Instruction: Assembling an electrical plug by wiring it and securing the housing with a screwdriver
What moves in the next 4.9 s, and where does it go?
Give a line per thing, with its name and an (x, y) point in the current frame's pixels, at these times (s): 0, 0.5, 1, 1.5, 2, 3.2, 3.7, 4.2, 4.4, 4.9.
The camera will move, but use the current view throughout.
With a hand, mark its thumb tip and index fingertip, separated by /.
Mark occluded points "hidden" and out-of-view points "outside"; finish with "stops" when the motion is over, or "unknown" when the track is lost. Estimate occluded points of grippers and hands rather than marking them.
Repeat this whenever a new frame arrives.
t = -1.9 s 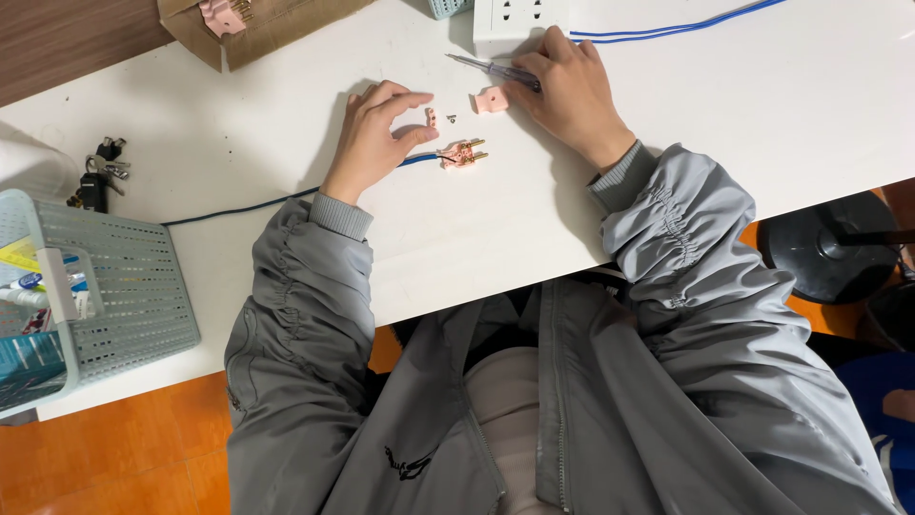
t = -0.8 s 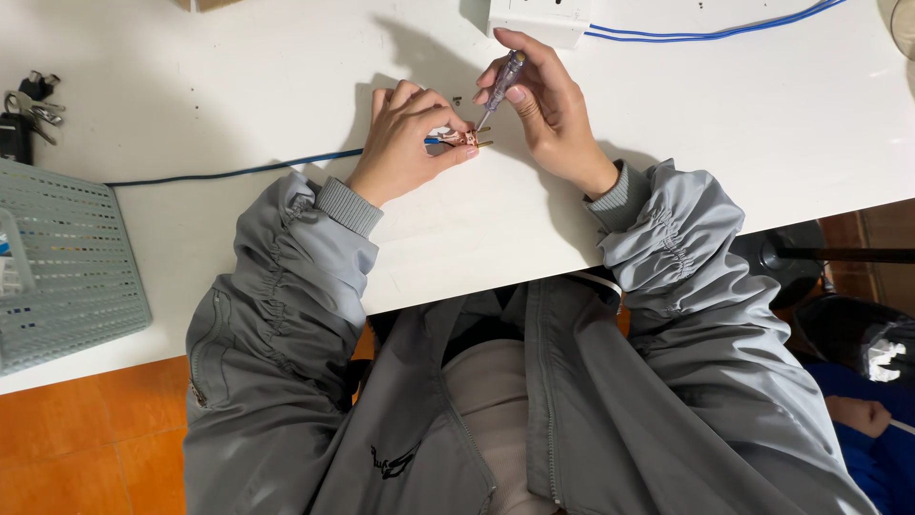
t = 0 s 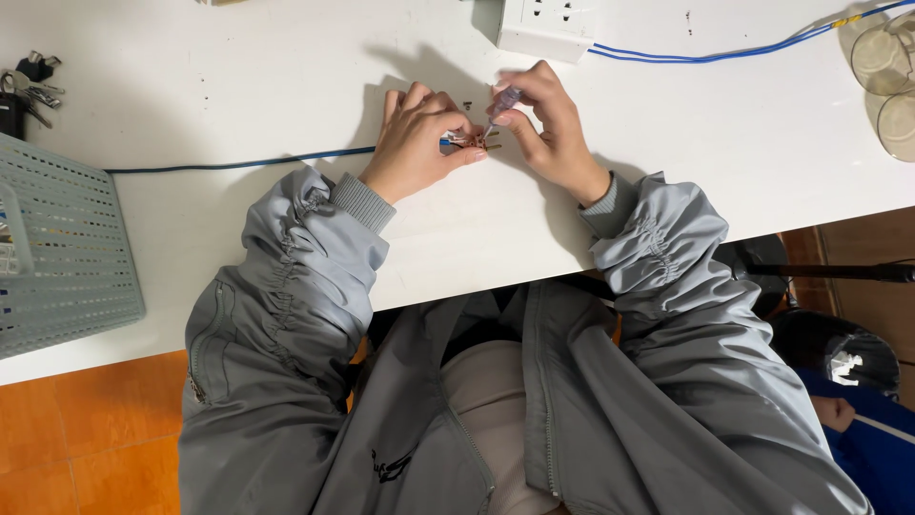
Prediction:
clear-handled screwdriver: (500, 109) (498, 112) (495, 115) (498, 113) (556, 55) (512, 126) (506, 119) (504, 109) (492, 108) (500, 93)
pink two-pin plug: (473, 140) (474, 140) (471, 140) (470, 142) (474, 144) (468, 144) (473, 124) (437, 83) (437, 83) (442, 99)
pink plug cover: (512, 95) (512, 95) (512, 95) (512, 95) (512, 95) (473, 142) (476, 124) (438, 83) (438, 83) (443, 98)
blue plug cable: (272, 162) (269, 166) (266, 167) (278, 165) (285, 164) (279, 159) (280, 161) (255, 151) (255, 154) (259, 143)
left hand: (484, 157)/(466, 145) (483, 157)/(469, 144) (485, 160)/(466, 142) (481, 159)/(461, 141) (476, 146)/(474, 113) (465, 155)/(457, 129) (464, 124)/(476, 100) (428, 87)/(442, 58) (428, 88)/(441, 62) (432, 104)/(445, 79)
right hand: (502, 112)/(504, 77) (498, 113)/(496, 86) (494, 111)/(485, 84) (491, 122)/(484, 85) (543, 68)/(538, 33) (480, 155)/(480, 132) (476, 140)/(483, 105) (475, 115)/(475, 108) (471, 114)/(471, 108) (473, 109)/(471, 98)

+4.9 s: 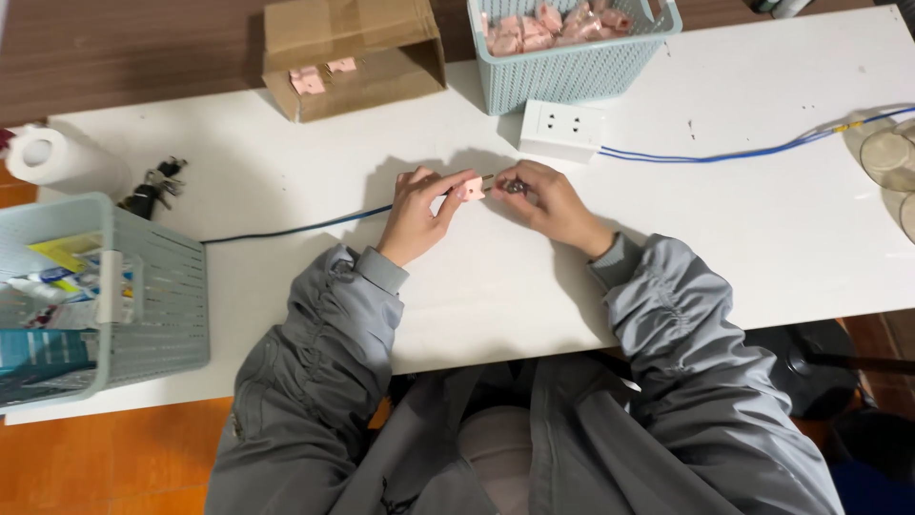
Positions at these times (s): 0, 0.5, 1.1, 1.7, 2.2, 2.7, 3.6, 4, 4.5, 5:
clear-handled screwdriver: (519, 186) (508, 191) (532, 167) (521, 175) (513, 192) (508, 200) (553, 164) (510, 175) stops
pink two-pin plug: (472, 189) (482, 196) (465, 172) (456, 160) (479, 175) (479, 182) (457, 159) (444, 151) (451, 155) (458, 159)
pink plug cover: (472, 189) (483, 196) (465, 174) (456, 163) (480, 177) (480, 184) (459, 161) (445, 152) (453, 156) (460, 161)
blue plug cable: (322, 223) (329, 229) (321, 235) (320, 235) (324, 241) (319, 241) (306, 247) stops
left hand: (463, 193)/(473, 174) (470, 202)/(482, 183) (463, 185)/(464, 165) (453, 170)/(451, 155) (476, 189)/(484, 178) (482, 196)/(489, 182) (446, 167)/(455, 156) (434, 157)/(443, 146) (444, 164)/(449, 151) (461, 177)/(449, 162)
right hand: (496, 198)/(495, 189) (484, 205)/(485, 181) (506, 175)/(505, 157) (491, 189)/(494, 179) (493, 193)/(487, 188) (490, 196)/(486, 192) (544, 159)/(533, 145) (506, 183)/(512, 163) (506, 184)/(504, 177) (504, 186)/(516, 172)

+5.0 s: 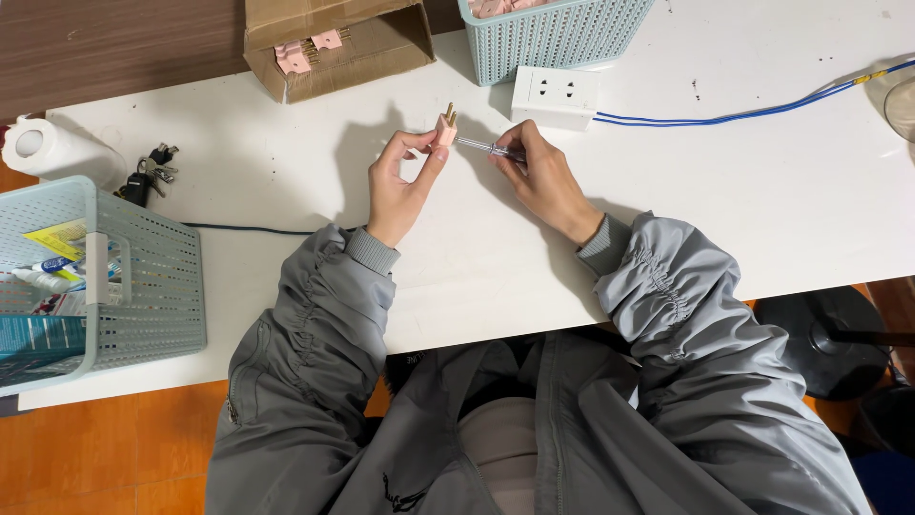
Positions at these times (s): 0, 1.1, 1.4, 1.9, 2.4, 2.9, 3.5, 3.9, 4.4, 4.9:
clear-handled screwdriver: (495, 149) (498, 153) (492, 149) (498, 152) (497, 152) (498, 151) (491, 160) (484, 172) (483, 167) (478, 153)
pink two-pin plug: (445, 133) (451, 136) (451, 136) (450, 134) (449, 134) (447, 133) (439, 134) (438, 142) (436, 140) (425, 132)
pink plug cover: (445, 133) (451, 136) (451, 136) (450, 134) (449, 134) (447, 133) (439, 134) (438, 142) (436, 140) (425, 132)
left hand: (448, 152)/(435, 137) (451, 156)/(439, 147) (451, 156)/(438, 147) (451, 156)/(437, 147) (450, 156)/(437, 146) (448, 155)/(436, 145) (437, 152)/(430, 145) (434, 155)/(427, 152) (431, 156)/(426, 151) (415, 145)/(416, 130)
right hand: (494, 161)/(506, 145) (496, 160)/(506, 150) (498, 152)/(501, 148) (495, 157)/(501, 149) (497, 162)/(507, 146) (498, 160)/(505, 146) (490, 165)/(492, 163) (487, 169)/(480, 186) (478, 175)/(483, 173) (491, 159)/(492, 151)

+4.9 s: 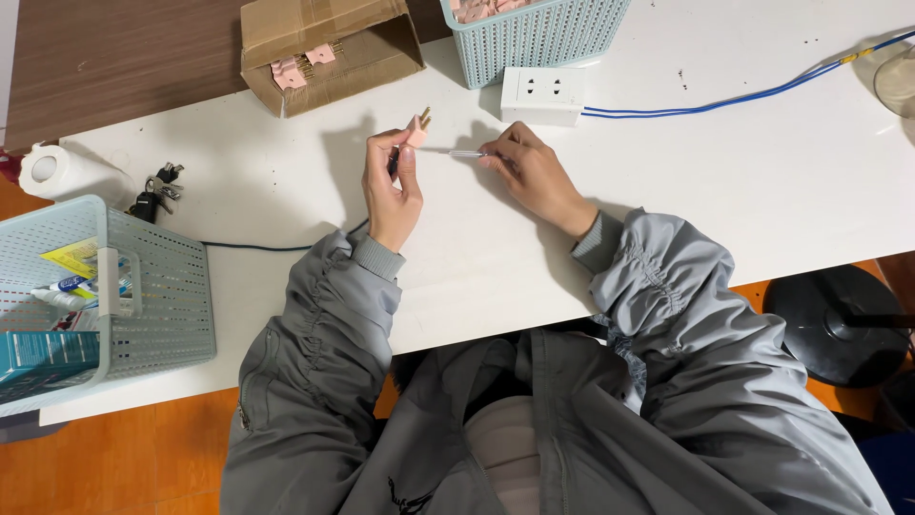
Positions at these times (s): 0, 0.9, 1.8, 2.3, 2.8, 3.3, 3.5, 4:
clear-handled screwdriver: (469, 153) (496, 148) stops
pink two-pin plug: (415, 134) (448, 158) (458, 181) (464, 194) (465, 194) (467, 197) stops
pink plug cover: (415, 134) (448, 158) (458, 181) (464, 194) (465, 194) (467, 197) stops
white socket box: (542, 96) (538, 98) (485, 197) (483, 202) (466, 207) (473, 211) stops
blue plug cable: (293, 249) (308, 214) (303, 204) (313, 220) (333, 224) stops
left hand: (405, 148)/(406, 133) (439, 168)/(441, 156) (465, 188)/(464, 187) (483, 220)/(478, 202) (536, 375)/(536, 380) (540, 376)/(524, 380) (549, 367)/(529, 380) (533, 379)/(540, 364)
right hand: (482, 158)/(482, 150) (516, 120)/(541, 61) (464, 229)/(465, 159) (464, 229)/(463, 182) (465, 228)/(459, 180) (466, 233)/(461, 185) stops

